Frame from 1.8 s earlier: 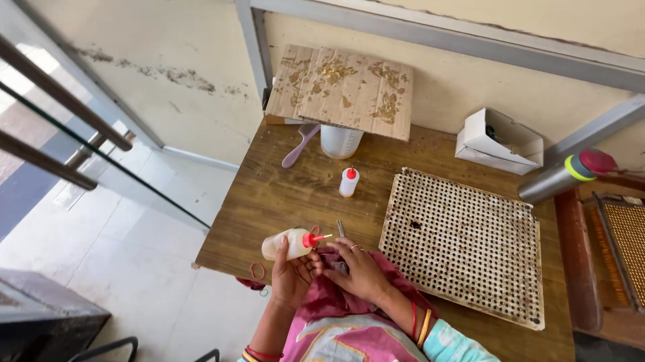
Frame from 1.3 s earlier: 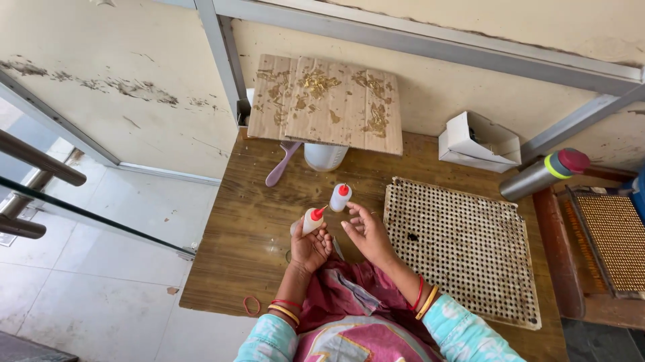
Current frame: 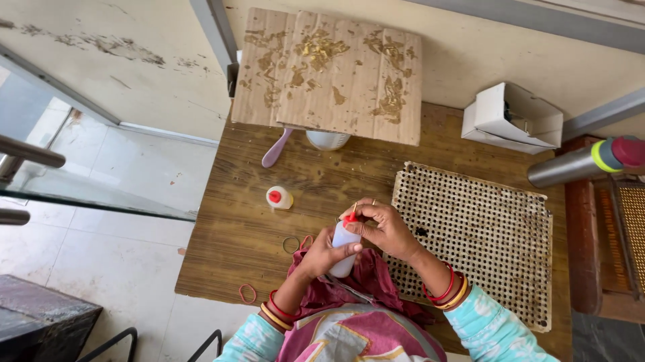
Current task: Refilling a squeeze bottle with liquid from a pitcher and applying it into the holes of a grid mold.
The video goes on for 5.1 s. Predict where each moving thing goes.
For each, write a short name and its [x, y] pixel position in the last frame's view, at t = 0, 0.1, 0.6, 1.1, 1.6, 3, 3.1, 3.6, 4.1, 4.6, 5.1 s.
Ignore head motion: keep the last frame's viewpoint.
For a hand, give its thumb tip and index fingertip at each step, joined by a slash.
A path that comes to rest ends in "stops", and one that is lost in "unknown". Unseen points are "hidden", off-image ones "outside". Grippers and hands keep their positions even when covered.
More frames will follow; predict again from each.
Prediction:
translucent white squeeze bottle: [344, 247] [345, 251] [354, 224] [359, 221] [359, 224] [365, 222] [362, 219] [354, 207] stops
red nozzle cap: [350, 220] [351, 224] [360, 212] [359, 204] [358, 206] [371, 203] [386, 193] [377, 180] [368, 179] stops
translucent plastic pitcher: [329, 139] [329, 139] [329, 139] [329, 139] [329, 139] [329, 139] [329, 139] [329, 139] [329, 139] [336, 112] [371, 144]
cardboard sheet with thick gold patch: [351, 77] [351, 77] [351, 77] [351, 77] [351, 77] [351, 77] [351, 77] [351, 77] [351, 77] [356, 27] [451, 2]
stained cardboard sheet: [259, 67] [259, 67] [259, 67] [259, 67] [259, 67] [259, 67] [259, 67] [259, 67] [259, 67] [311, 63] [320, 58]
left hand: [359, 247]/[355, 240] [361, 249]/[359, 244] [372, 234]/[360, 222] [380, 228]/[362, 214] [375, 231]/[357, 220] [376, 230]/[365, 211] [376, 228]/[362, 209] [359, 220]/[336, 184] [297, 157]/[283, 116] [259, 88]/[256, 77] [277, 35]/[268, 29]
right hand: [348, 227]/[345, 219] [355, 228]/[348, 218] [373, 219]/[372, 196] [373, 225]/[375, 214] [373, 223]/[377, 217] [371, 210]/[374, 173] [392, 198]/[394, 160] [374, 184]/[373, 169] [386, 149]/[381, 145] [359, 108]/[363, 93] [407, 143]/[403, 106]

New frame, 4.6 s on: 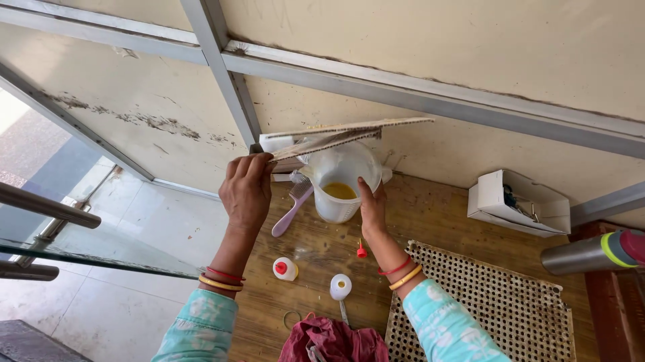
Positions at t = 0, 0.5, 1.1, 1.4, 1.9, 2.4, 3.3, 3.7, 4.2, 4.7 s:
translucent white squeeze bottle: [340, 288] [340, 288] [340, 288] [340, 288] [342, 277] [348, 249] [348, 245] stops
translucent plastic pitcher: [343, 183] [370, 217] [410, 201] [414, 194] [411, 197] [400, 182] [390, 164] stops
left hand: [272, 164]/[271, 156] [294, 123]/[287, 118] [311, 165]/[292, 126] [352, 287]/[325, 241] [354, 285]/[340, 261] [368, 258]/[346, 230] [365, 251]/[346, 223] stops
right hand: [362, 184]/[367, 170] [402, 222]/[399, 188] [449, 215]/[447, 171] [456, 204]/[453, 160] [456, 206]/[452, 160] [447, 199]/[439, 148] [430, 195]/[416, 151] [428, 195]/[412, 151] [428, 195]/[409, 154] [427, 195]/[407, 154]

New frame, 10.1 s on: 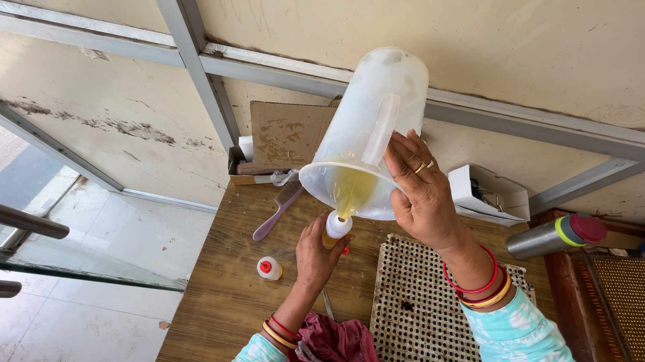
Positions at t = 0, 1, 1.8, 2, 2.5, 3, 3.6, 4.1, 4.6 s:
translucent plastic pitcher: [368, 136] [371, 134] [369, 134] [369, 132] [368, 131] [368, 130] [371, 132] [372, 138] [372, 150]
right hand: [401, 182]/[380, 146] [402, 185]/[382, 149] [401, 185]/[380, 150] [401, 184]/[380, 149] [399, 185]/[379, 150] [398, 185]/[376, 152] [401, 184]/[380, 150] [406, 180]/[388, 139] [407, 176]/[400, 135]

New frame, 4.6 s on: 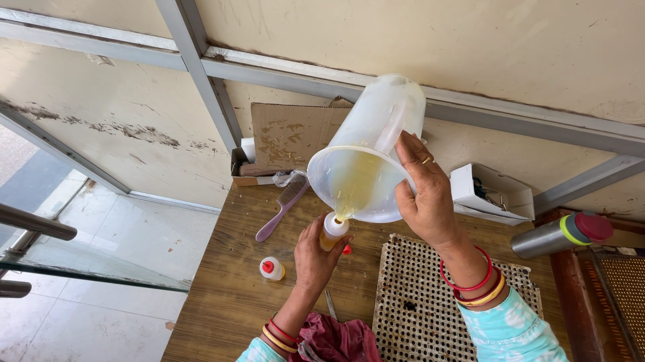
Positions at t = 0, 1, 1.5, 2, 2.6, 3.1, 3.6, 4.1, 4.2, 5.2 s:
translucent white squeeze bottle: [334, 231] [319, 238] [313, 223] [314, 247] [298, 255] [287, 256] [279, 267] [277, 287] [279, 287] [289, 303]
dark pink cloth rag: [337, 342] [337, 342] [337, 342] [337, 342] [337, 342] [337, 342] [337, 342] [337, 342] [337, 342] [321, 325]
translucent plastic pitcher: [369, 154] [357, 190] [355, 190] [340, 216] stops
cardboard sheet with thick gold patch: [342, 102] [342, 102] [342, 102] [410, 140] [402, 145] [425, 179] [426, 166] [355, 168] stops
stained cardboard sheet: [295, 136] [295, 136] [295, 136] [322, 137] [307, 133] [336, 173] [309, 125] stops
left hand: [351, 238]/[327, 214] [335, 243]/[312, 224] [332, 225]/[310, 212] [334, 252]/[314, 237] [318, 262]/[294, 245] [307, 264]/[290, 250] [302, 272]/[284, 258] [302, 291]/[282, 273] [301, 296]/[282, 278] [295, 319]/[290, 299]
right hand: [406, 179]/[397, 138] [384, 195]/[382, 165] [376, 185]/[378, 171] [348, 132]/[346, 103] [346, 132]/[348, 118] [397, 225]/[376, 211] [438, 196]/[422, 171] [345, 241]/[336, 218] [338, 252]/[330, 238] [297, 340]/[280, 316]

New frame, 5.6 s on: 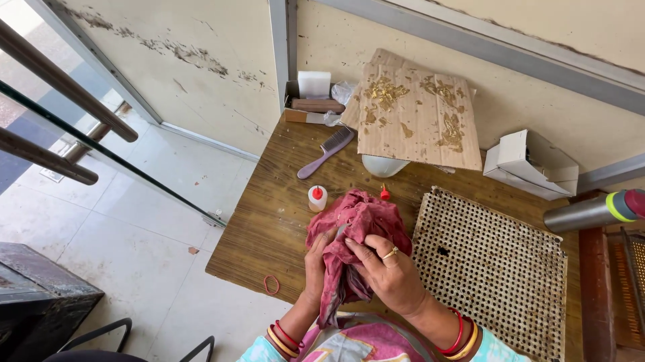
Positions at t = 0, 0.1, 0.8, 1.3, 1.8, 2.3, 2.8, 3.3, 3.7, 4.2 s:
translucent white squeeze bottle: [344, 236] [345, 237] [333, 242] [342, 247] [395, 275] [437, 349] outside outside outside [363, 333]
red nozzle cap: [385, 194] [385, 194] [385, 194] [370, 195] [415, 264] [462, 345] outside outside outside [374, 327]
dark pink cloth rag: [355, 239] [358, 238] [342, 253] stops
left hand: [343, 250]/[339, 227] [347, 250]/[341, 227] [349, 251]/[331, 224] [358, 259]/[339, 231] [396, 294]/[398, 259] outside/[442, 331] outside outside outside [384, 351]/[376, 320]
right hand: [358, 265]/[351, 241] [361, 268]/[354, 245] [378, 222]/[381, 217] [370, 200]/[370, 184] [415, 277]/[404, 256] [469, 361]/[462, 329] outside outside outside [374, 352]/[363, 326]

